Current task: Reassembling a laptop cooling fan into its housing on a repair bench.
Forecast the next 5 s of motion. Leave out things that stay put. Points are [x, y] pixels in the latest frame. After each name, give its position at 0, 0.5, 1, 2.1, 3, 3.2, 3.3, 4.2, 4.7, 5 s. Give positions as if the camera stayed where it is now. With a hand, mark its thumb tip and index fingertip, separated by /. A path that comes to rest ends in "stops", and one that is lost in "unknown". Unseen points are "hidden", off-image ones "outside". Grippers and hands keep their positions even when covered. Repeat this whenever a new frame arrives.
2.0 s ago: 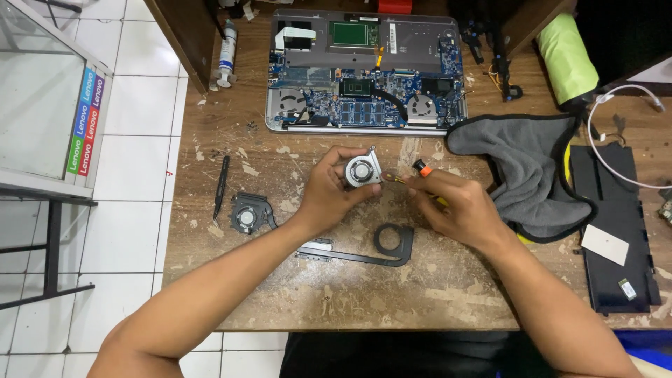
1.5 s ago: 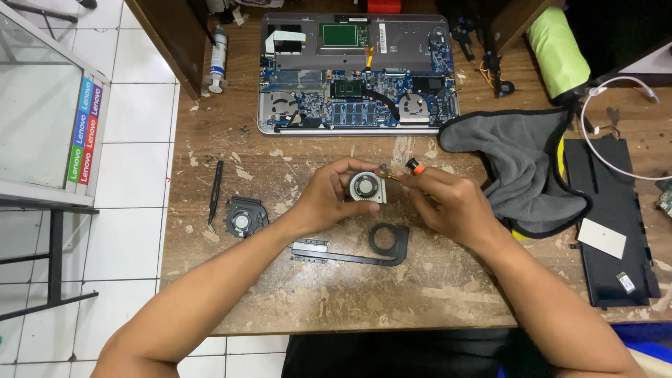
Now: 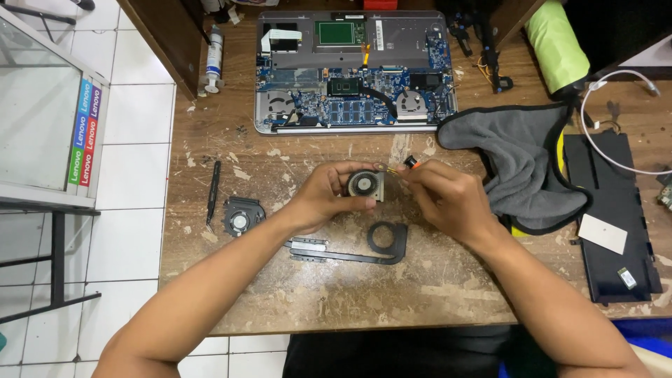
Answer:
small yellow-handled brush: [397, 172] [391, 176] [387, 179] [386, 198] [390, 192] [391, 186] [390, 192] [400, 188] [398, 193] [397, 194]
left hand: [375, 206]/[377, 170] [377, 211]/[375, 166] [378, 215]/[378, 169] [374, 208]/[371, 163] [373, 206]/[373, 157] stops
right hand: [407, 179]/[404, 187] [402, 184]/[394, 186] [402, 184]/[394, 188] [391, 201]/[383, 199] [394, 199]/[394, 196] [398, 192]/[397, 193] [395, 196]/[393, 198] [408, 194]/[408, 193] [405, 200]/[407, 200] [405, 199]/[406, 201]

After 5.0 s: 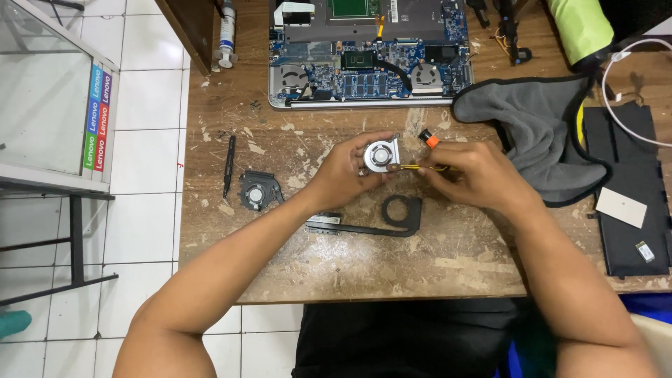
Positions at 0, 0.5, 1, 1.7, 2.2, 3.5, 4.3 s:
small yellow-handled brush: [416, 167] [419, 165] [413, 167] [417, 161] [419, 156] [416, 155] [424, 146]
left hand: [386, 176]/[392, 129] [386, 178]/[392, 129] [388, 176]/[393, 127] [387, 175]/[390, 129] [388, 184]/[394, 138] [383, 183]/[399, 152] [382, 178]/[396, 147]
right hand: [424, 172]/[425, 174] [431, 171]/[432, 171] [422, 173]/[423, 172] [423, 166]/[425, 171] [425, 160]/[429, 163] [420, 156]/[423, 159] [427, 147]/[430, 149]

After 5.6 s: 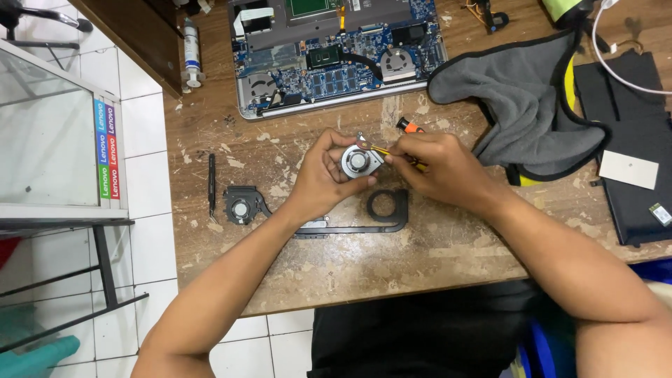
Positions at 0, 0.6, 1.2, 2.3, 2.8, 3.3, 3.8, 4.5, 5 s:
small silver laptop cooling fan: [359, 162] [360, 165] [360, 158] [360, 157] [369, 170] [376, 170] [368, 159] [368, 159] [363, 152]
left hand: [375, 182]/[357, 139] [375, 186]/[356, 145] [367, 177]/[369, 140] [360, 171]/[370, 129] [363, 186]/[379, 142] [380, 194]/[383, 144] [379, 183]/[373, 135] [379, 181]/[373, 134] [377, 176]/[366, 129]
right hand: [390, 160]/[396, 162] [393, 162]/[397, 165] [399, 148]/[404, 154] [399, 153]/[399, 159] [397, 161]/[397, 166] [398, 163]/[395, 168] [399, 157]/[397, 159] [396, 158]/[393, 162] [400, 163]/[402, 168]

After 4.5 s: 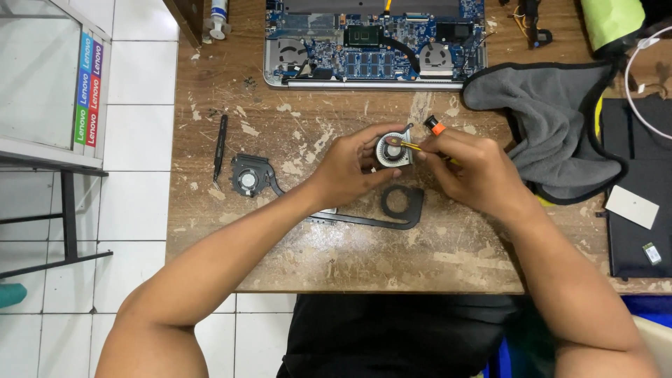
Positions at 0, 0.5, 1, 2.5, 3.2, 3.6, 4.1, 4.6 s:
small yellow-handled brush: [416, 147] [415, 152] [418, 147] [416, 160] [429, 158] [426, 162] [413, 169] [416, 165]
left hand: [400, 175]/[404, 126] [399, 169]/[396, 119] [400, 176]/[400, 125] [400, 176]/[401, 123] [377, 130]/[398, 129] [375, 132]/[399, 129] [381, 150]/[406, 136] [371, 131]/[394, 130]
right hand: [424, 155]/[421, 158] [426, 161]/[428, 165] [424, 154]/[426, 158] [429, 166]/[428, 173] [443, 164]/[441, 160] [435, 167]/[433, 167] [420, 173]/[425, 178] [426, 169]/[429, 174]

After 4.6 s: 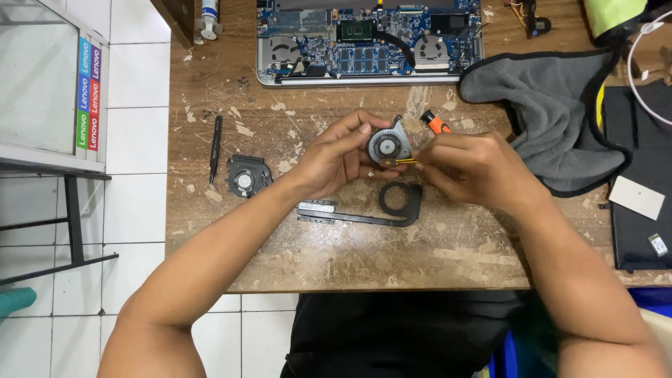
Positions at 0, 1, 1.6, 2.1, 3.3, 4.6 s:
small silver laptop cooling fan: [388, 146] [389, 153] [384, 142] [382, 138] [380, 124] [387, 130]
small yellow-handled brush: [412, 162] [424, 162] [422, 159] [411, 163] [406, 161] [421, 148]
left hand: [365, 128]/[389, 127] [380, 165]/[393, 132] [382, 162]/[384, 125] [385, 160]/[383, 108] [386, 142]/[375, 87] [370, 125]/[393, 97]
right hand: [422, 165]/[425, 170] [427, 166]/[431, 171] [422, 161]/[426, 165] [411, 166]/[411, 169] [404, 160]/[403, 164] [415, 153]/[421, 154]

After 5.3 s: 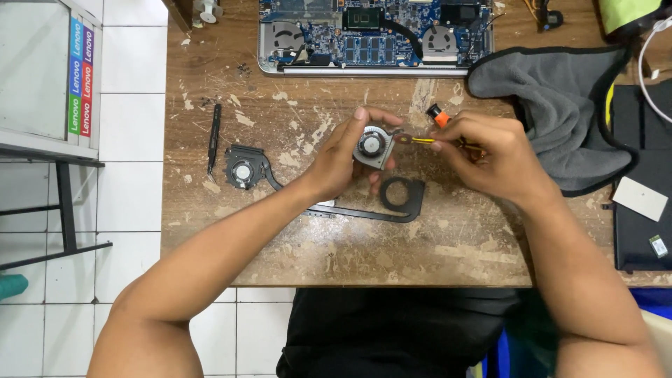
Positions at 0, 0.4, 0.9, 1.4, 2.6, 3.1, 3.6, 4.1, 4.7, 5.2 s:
small silver laptop cooling fan: [373, 145] [369, 149] [365, 138] [364, 137] [369, 140] [376, 154] [368, 144] [374, 149] [375, 158] [379, 170]
small yellow-handled brush: [429, 141] [416, 148] [412, 140] [413, 138] [402, 146] [399, 150] [399, 150] [405, 145] [404, 150] [402, 157]
left hand: [359, 110]/[398, 121] [363, 123]/[389, 137] [361, 116]/[387, 125] [361, 113]/[384, 126] [357, 107]/[381, 136] [360, 114]/[387, 151] [346, 107]/[378, 147] [352, 110]/[382, 153] [357, 107]/[380, 160] [369, 114]/[399, 167]
right hand: [431, 140]/[434, 144] [418, 151]/[418, 153] [413, 143]/[419, 149] [412, 142]/[418, 146] [406, 150]/[403, 155] [398, 156]/[402, 158] [399, 158]/[406, 159] [405, 150]/[417, 154] [405, 152]/[422, 158] [403, 164]/[419, 169]

